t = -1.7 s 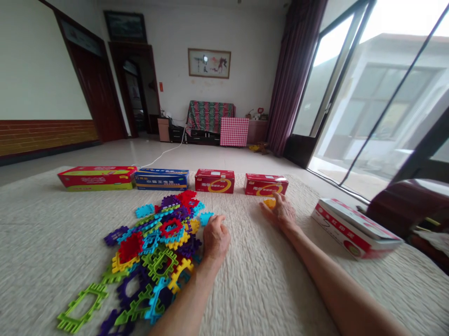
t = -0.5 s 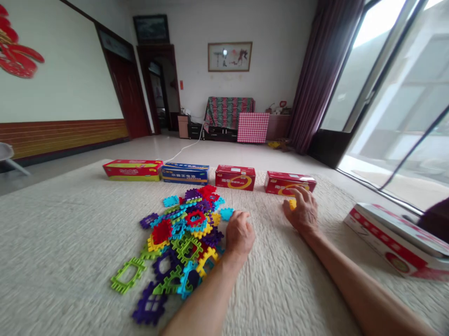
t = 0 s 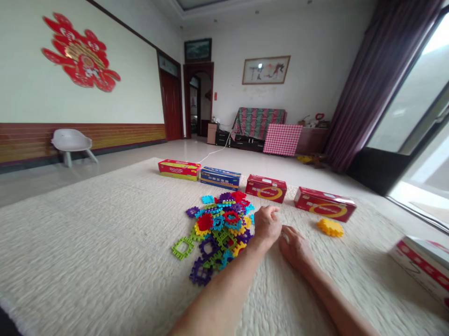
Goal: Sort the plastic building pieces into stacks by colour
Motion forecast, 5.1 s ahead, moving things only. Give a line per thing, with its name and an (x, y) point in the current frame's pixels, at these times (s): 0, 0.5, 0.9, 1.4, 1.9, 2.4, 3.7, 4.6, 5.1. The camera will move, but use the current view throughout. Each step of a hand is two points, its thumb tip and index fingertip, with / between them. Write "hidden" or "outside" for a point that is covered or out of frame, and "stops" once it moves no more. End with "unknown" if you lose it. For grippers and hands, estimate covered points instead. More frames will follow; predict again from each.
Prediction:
solid yellow plastic tile: (247, 222) (247, 221) (252, 224) (271, 224) (272, 225) (275, 226) (328, 249) (337, 233) (341, 233)
yellow plastic window piece: (201, 231) (201, 231) (205, 232) (217, 242) (221, 235) stops
pile of multicoloured plastic building pieces: (224, 221) (224, 221) (228, 225) (239, 231) stops
left hand: (271, 214)/(279, 209) (206, 204)/(209, 199) (209, 209)/(212, 209) (223, 210)/(227, 210) (213, 209)/(217, 206) (199, 213)/(203, 218) (228, 213)/(232, 212) stops
right hand: (283, 237)/(275, 230) (252, 226)/(246, 221) (253, 231)/(251, 229) (272, 229)/(274, 224) (274, 229)/(273, 223) (274, 230)/(277, 225) (337, 249)/(335, 238) (343, 244)/(334, 226) (308, 245)/(304, 237)

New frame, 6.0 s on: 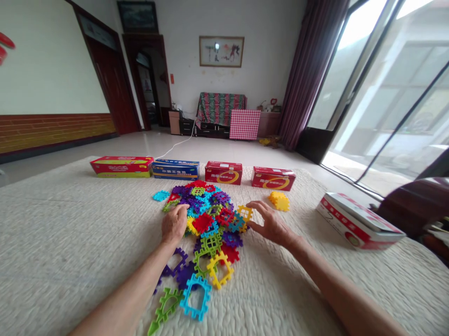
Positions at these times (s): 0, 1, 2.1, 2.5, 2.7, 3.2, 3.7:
yellow plastic frame piece: (244, 214) (281, 204) (280, 203) hidden hidden hidden hidden
yellow plastic frame piece: (243, 227) (243, 227) (245, 222) (270, 204) (283, 203) stops
right hand: (249, 221)/(246, 208) (285, 212)/(280, 198) (244, 230)/(237, 217) (271, 211)/(268, 195) (289, 211)/(287, 195) (289, 215)/(284, 197) (270, 218)/(263, 206)

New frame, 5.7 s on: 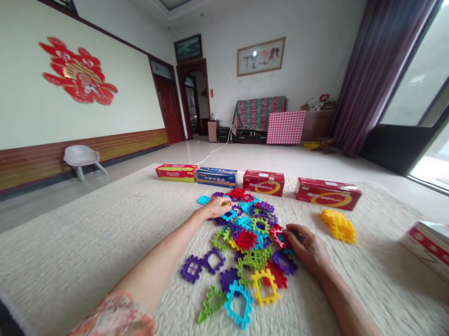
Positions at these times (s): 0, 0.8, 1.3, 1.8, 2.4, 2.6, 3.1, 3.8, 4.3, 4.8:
yellow plastic window piece: (235, 244) (242, 240) (241, 206) (240, 222) (241, 222) (241, 222) (240, 221) (240, 220) (236, 214) (263, 237)
solid yellow plastic tile: hidden hidden hidden hidden (243, 232) (243, 232) (243, 232) (245, 240) (244, 237) (265, 240)
left hand: (231, 208)/(233, 208) (240, 237)/(248, 233) (238, 206)/(244, 201) (238, 222)/(247, 219) (240, 221)/(247, 218) (239, 222)/(247, 219) (237, 221)/(245, 216) (237, 222)/(246, 216) (233, 217)/(240, 207) (256, 231)/(262, 221)
right hand: (286, 232)/(285, 230) (282, 235)/(280, 232) (283, 235)/(281, 231) (259, 237)/(251, 238) (256, 236)/(250, 235) (252, 238)/(246, 240) (253, 237)/(251, 243) (254, 236)/(250, 235) (252, 229)/(247, 229) (272, 235)/(264, 227)

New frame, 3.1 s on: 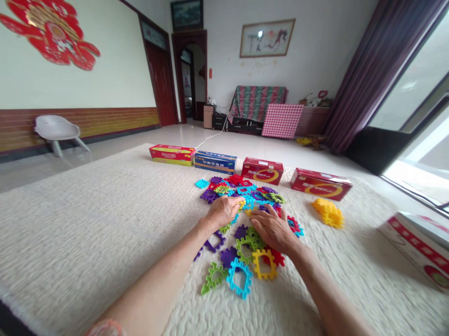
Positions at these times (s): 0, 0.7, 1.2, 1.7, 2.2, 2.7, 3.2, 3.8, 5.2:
yellow plastic window piece: (241, 203) (241, 203) (238, 197) (263, 219) (310, 248) (329, 245) (329, 245) (329, 245) (324, 243)
solid yellow plastic tile: (248, 213) (246, 221) (244, 219) (267, 222) (316, 250) (329, 245) (329, 245) (329, 245) (325, 244)
yellow arched frame piece: (265, 264) (265, 264) (265, 264) (265, 264) (265, 264) (265, 264) (268, 262) (331, 235) (324, 242)
left hand: (237, 204)/(245, 200) (238, 204)/(246, 199) (235, 200)/(241, 191) (258, 213)/(264, 205) (300, 242)/(306, 234) (256, 241)/(266, 240) (257, 233)/(264, 234) (286, 226)/(295, 222) (306, 240)/(318, 234)
right hand: (253, 219)/(250, 224) (253, 219)/(249, 217) (252, 212)/(246, 212) (274, 217)/(266, 209) (326, 247)/(317, 241) (291, 275)/(279, 252) (273, 273)/(263, 253) (331, 241)/(329, 228) (331, 258)/(322, 229)

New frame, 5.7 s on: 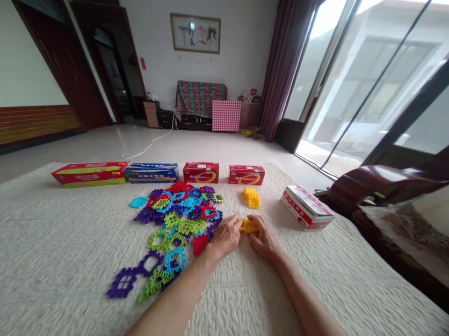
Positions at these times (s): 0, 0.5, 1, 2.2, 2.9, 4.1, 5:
solid yellow plastic tile: (249, 226) (261, 213) (258, 213) (254, 202) stops
yellow arched frame piece: (247, 226) (246, 224) (246, 224) (246, 224) (245, 223) (236, 214) (241, 218)
left hand: (237, 229)/(244, 226) (239, 229)/(247, 224) (239, 229)/(246, 225) (236, 225)/(243, 221) (234, 219)/(239, 216) (230, 215)/(234, 210) (223, 222)/(233, 211)
right hand: (253, 234)/(246, 221) (266, 216)/(262, 205) (255, 216)/(260, 204) (258, 211)/(257, 207) (247, 232)/(244, 221) (243, 223)/(239, 207) (244, 225)/(239, 211)

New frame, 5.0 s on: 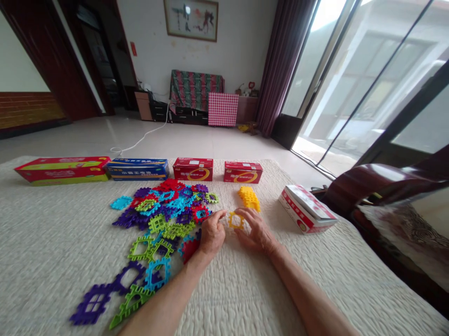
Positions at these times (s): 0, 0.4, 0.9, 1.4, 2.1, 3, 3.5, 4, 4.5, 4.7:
yellow arched frame piece: (236, 221) (252, 208) stops
light blue arched frame piece: (158, 273) (158, 273) (158, 273) (158, 273) (158, 273) (192, 261) (191, 260) (191, 260) (181, 262) (179, 261)
purple four-pane window piece: (92, 304) (92, 304) (92, 304) (92, 304) (108, 288) hidden hidden hidden hidden hidden
purple oval frame piece: (129, 277) (129, 277) (129, 277) (129, 276) (130, 275) (153, 242) (147, 273) (147, 273) (151, 275) (156, 271)
green triangular plastic piece: (131, 304) (131, 304) (131, 304) (131, 304) (131, 304) (146, 276) (166, 222) hidden hidden hidden
pile of multicoloured plastic building pieces: (167, 212) (167, 212) (167, 212) (167, 212) (152, 225) (159, 213) (163, 206) stops
left hand: (217, 225)/(227, 213) (217, 225)/(228, 214) (221, 219)/(234, 210) (183, 213)/(192, 206) (129, 303)/(134, 248) (144, 255)/(158, 238) (159, 204)/(169, 196) (158, 204)/(164, 195) (151, 274)/(165, 246) (153, 266)/(171, 245)
right hand: (239, 228)/(235, 213) (257, 216)/(252, 202) (235, 228)/(227, 219) (212, 216)/(213, 209) (165, 280)/(166, 246) (156, 277)/(138, 258) (164, 223)/(159, 207) (188, 220)/(185, 209) (171, 261)/(170, 242) (173, 260)/(167, 246)

